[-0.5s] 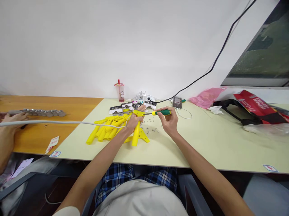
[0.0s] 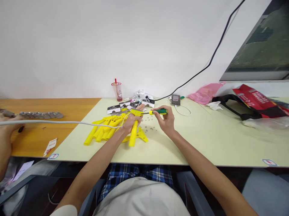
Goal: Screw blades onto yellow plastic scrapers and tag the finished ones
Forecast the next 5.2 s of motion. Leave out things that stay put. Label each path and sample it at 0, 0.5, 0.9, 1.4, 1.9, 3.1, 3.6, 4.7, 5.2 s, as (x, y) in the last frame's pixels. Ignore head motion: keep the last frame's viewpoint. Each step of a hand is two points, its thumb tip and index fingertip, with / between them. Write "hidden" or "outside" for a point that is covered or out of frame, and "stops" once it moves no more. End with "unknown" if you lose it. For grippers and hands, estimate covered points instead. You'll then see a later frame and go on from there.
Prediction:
green and yellow screwdriver: (158, 112) (158, 112) (158, 111) (159, 109) (163, 108) (162, 112) (142, 102) (157, 106) (157, 113)
yellow plastic scraper: (135, 127) (134, 126) (133, 126) (136, 124) (137, 121) (141, 121) (117, 106) (119, 103) (144, 87)
black and white cardboard tag: hidden hidden hidden hidden hidden hidden (138, 104) (152, 99) (153, 105)
right hand: (155, 112)/(159, 108) (155, 114)/(158, 108) (153, 115)/(159, 109) (155, 112)/(161, 106) (161, 109)/(166, 103) (153, 107)/(157, 114) (140, 105)/(142, 104) (158, 106)/(153, 101) (162, 112)/(154, 109)

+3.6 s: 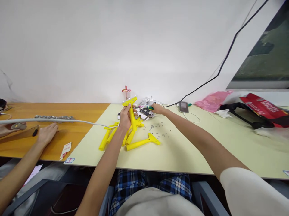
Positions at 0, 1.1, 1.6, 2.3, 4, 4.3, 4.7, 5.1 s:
green and yellow screwdriver: (151, 108) (167, 113) (168, 119) (173, 121) (174, 120) (175, 117) (173, 121) (171, 122)
yellow plastic scraper: (131, 112) (135, 109) (161, 95) (160, 104) (163, 105) (168, 100) (160, 105) (159, 108)
black and white cardboard tag: (147, 110) (163, 106) (164, 111) (165, 111) hidden (166, 105) (168, 114) (157, 117)
left hand: (131, 102)/(132, 104) (134, 100)/(134, 103) (162, 89)/(159, 89) (163, 103)/(157, 100) unknown
right hand: (149, 111)/(150, 110) (169, 112)/(163, 107) (173, 118)/(165, 115) (176, 118)/(170, 113) (167, 119)/(166, 118) (167, 115)/(168, 113) (163, 121)/(164, 120) (163, 122)/(164, 122)

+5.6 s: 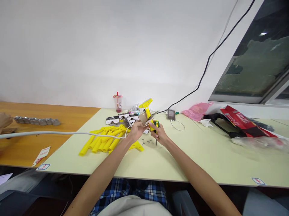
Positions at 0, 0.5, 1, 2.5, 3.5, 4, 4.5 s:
green and yellow screwdriver: (156, 126) (155, 127) (154, 128) (157, 125) (186, 146) (204, 167) (206, 164)
yellow plastic scraper: (148, 112) (147, 118) (144, 119) (144, 118) (170, 135) (190, 146) (194, 147)
black and white cardboard tag: (144, 119) (145, 113) (138, 110) (134, 110) (158, 131) (180, 137) (186, 137)
left hand: (147, 124)/(148, 119) (147, 117)/(149, 116) (140, 114)/(142, 113) (132, 116)/(135, 111) (158, 125)/(160, 126) (187, 129)/(185, 128) (163, 143)/(164, 141)
right hand: (148, 123)/(150, 126) (147, 125)/(149, 126) (147, 126)/(148, 127) (149, 124)/(151, 122) (190, 143)/(179, 136) (209, 168)/(196, 153) (201, 160)/(200, 149)

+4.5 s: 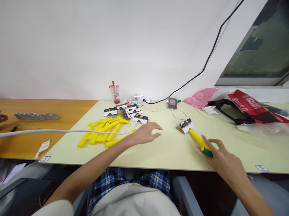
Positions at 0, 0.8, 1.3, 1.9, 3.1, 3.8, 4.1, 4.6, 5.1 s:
green and yellow screwdriver: (206, 152) (144, 116) (163, 108) (153, 120) (117, 108) (115, 100) (142, 86) (161, 115) (162, 117)
yellow plastic scraper: (118, 141) (118, 141) (100, 138) (114, 134) (112, 126) (113, 121) (113, 119) (129, 117) (134, 119)
black and white cardboard tag: (140, 119) (134, 118) (154, 108) (162, 115) stops
metal scraper blade: hidden hidden hidden hidden hidden hidden (135, 87) (157, 116) (157, 118)
small yellow clamp plate: hidden hidden hidden hidden hidden (105, 102) (124, 89) (156, 119) (157, 121)
left hand: (161, 133)/(163, 131) (130, 129)/(131, 127) (128, 138)/(129, 132) (132, 136)/(134, 128) (138, 115)/(138, 117) (136, 113)/(137, 115) (134, 111)/(136, 110) (135, 113)/(136, 108) (137, 114)/(137, 110)
right hand: (202, 148)/(201, 138) (140, 124)/(143, 118) (159, 115)/(162, 105) (151, 120)/(151, 117) (119, 117)/(118, 110) (115, 104)/(117, 103) (130, 90)/(138, 93) (152, 118)/(159, 120) (158, 120)/(162, 121)

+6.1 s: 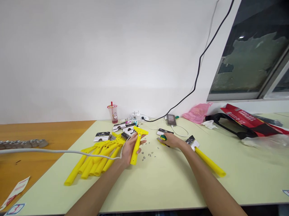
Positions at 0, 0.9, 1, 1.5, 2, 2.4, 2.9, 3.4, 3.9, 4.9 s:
green and yellow screwdriver: (163, 137) (167, 128) (166, 128) (160, 131) (157, 134) (157, 134) (157, 134) (157, 134) (156, 135) (158, 140)
yellow plastic scraper: (137, 145) (138, 146) (138, 146) (142, 151) (141, 153) (141, 153) (142, 154) (143, 154) (142, 155) (132, 149)
metal scraper blade: (159, 139) (157, 127) (157, 128) (152, 135) (150, 138) (150, 138) (151, 139) (152, 139) (150, 140) (133, 132)
left hand: (139, 135)/(140, 130) (140, 136)/(141, 131) (140, 137)/(141, 131) (146, 142)/(148, 136) (147, 143)/(148, 140) (147, 143)/(148, 140) (149, 144)/(148, 140) (149, 144)/(150, 141) (149, 144)/(147, 142) (134, 130)/(131, 133)
right hand: (160, 141)/(164, 140) (157, 125)/(160, 127) (156, 126)/(158, 127) (150, 133)/(152, 133) (147, 137)/(152, 139) (147, 137)/(152, 139) (147, 136)/(156, 140) (149, 135)/(160, 138) (148, 136)/(158, 139) (152, 145)/(156, 143)

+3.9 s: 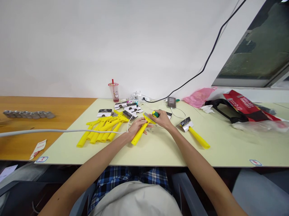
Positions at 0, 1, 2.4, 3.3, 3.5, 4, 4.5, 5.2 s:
green and yellow screwdriver: (156, 114) (157, 119) (160, 112) (157, 112) (157, 113) (157, 109) (152, 118) (152, 119)
yellow plastic scraper: (142, 130) (133, 124) (138, 130) (139, 132) (139, 133) (138, 132) (136, 134) (136, 134)
metal scraper blade: (150, 118) (134, 110) (142, 115) (145, 116) (145, 119) (146, 118) (144, 122) hidden
small yellow clamp plate: hidden hidden (157, 110) (147, 113) (147, 115) (148, 111) (144, 120) (143, 121)
left hand: (149, 121)/(147, 120) (135, 108)/(133, 111) (142, 115)/(139, 116) (145, 116)/(143, 117) (146, 117)/(144, 119) (146, 118)/(144, 120) (144, 121)/(143, 121) (143, 119)/(144, 119)
right hand: (148, 114)/(158, 117) (151, 122)/(155, 121) (155, 114)/(156, 111) (146, 114)/(149, 114) (147, 117)/(151, 118) (146, 112)/(150, 114) (142, 119)/(146, 121) (142, 119)/(144, 121)

